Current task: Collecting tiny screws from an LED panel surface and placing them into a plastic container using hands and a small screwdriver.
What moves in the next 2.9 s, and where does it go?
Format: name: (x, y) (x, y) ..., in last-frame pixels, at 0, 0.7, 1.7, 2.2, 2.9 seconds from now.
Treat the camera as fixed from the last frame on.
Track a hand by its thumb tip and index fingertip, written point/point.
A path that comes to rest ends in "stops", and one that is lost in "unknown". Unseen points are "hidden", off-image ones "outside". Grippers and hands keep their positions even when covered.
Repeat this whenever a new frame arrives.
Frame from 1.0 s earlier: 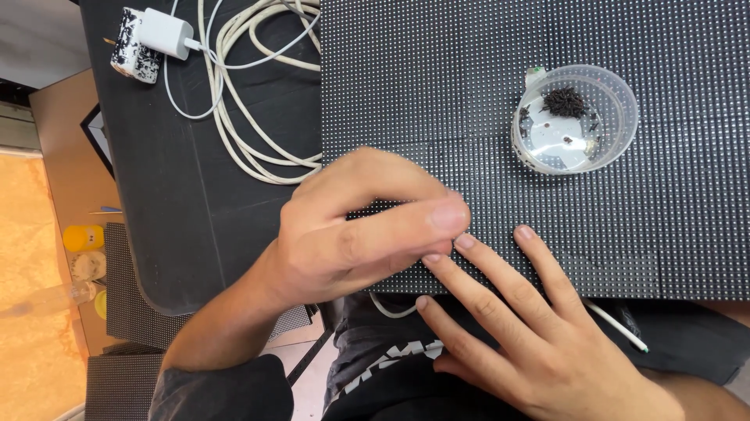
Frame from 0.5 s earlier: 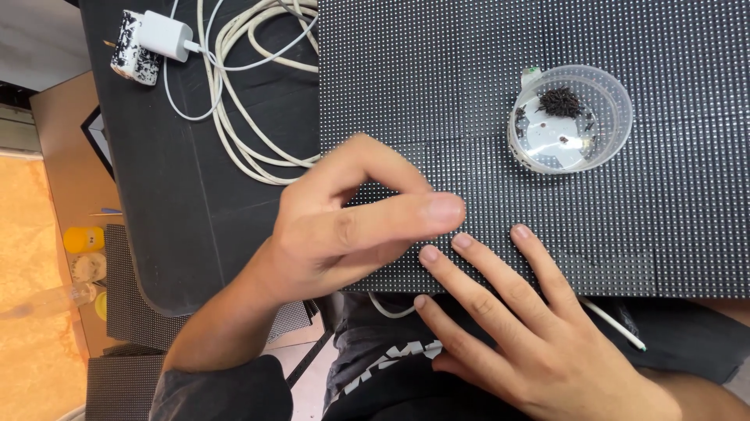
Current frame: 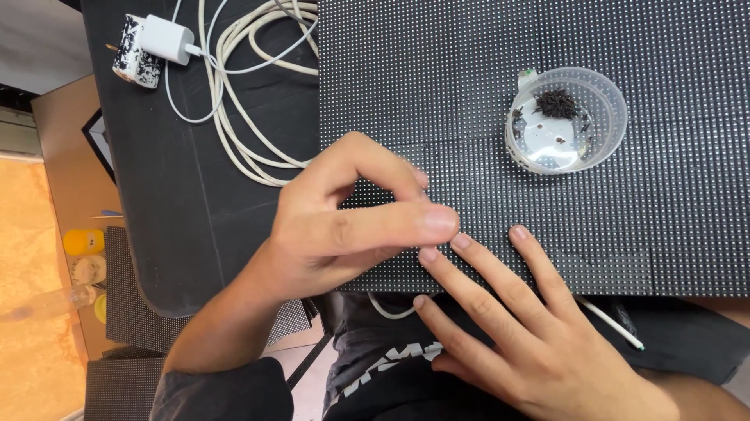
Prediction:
left hand: (444, 243)/(445, 222) (440, 253)/(454, 217) (429, 228)/(460, 224) (417, 223)/(446, 207) (426, 209)/(436, 200)
right hand: (426, 360)/(424, 301) (429, 366)/(427, 308) (442, 393)/(441, 342) (476, 375)/(454, 356) (510, 370)/(546, 346)

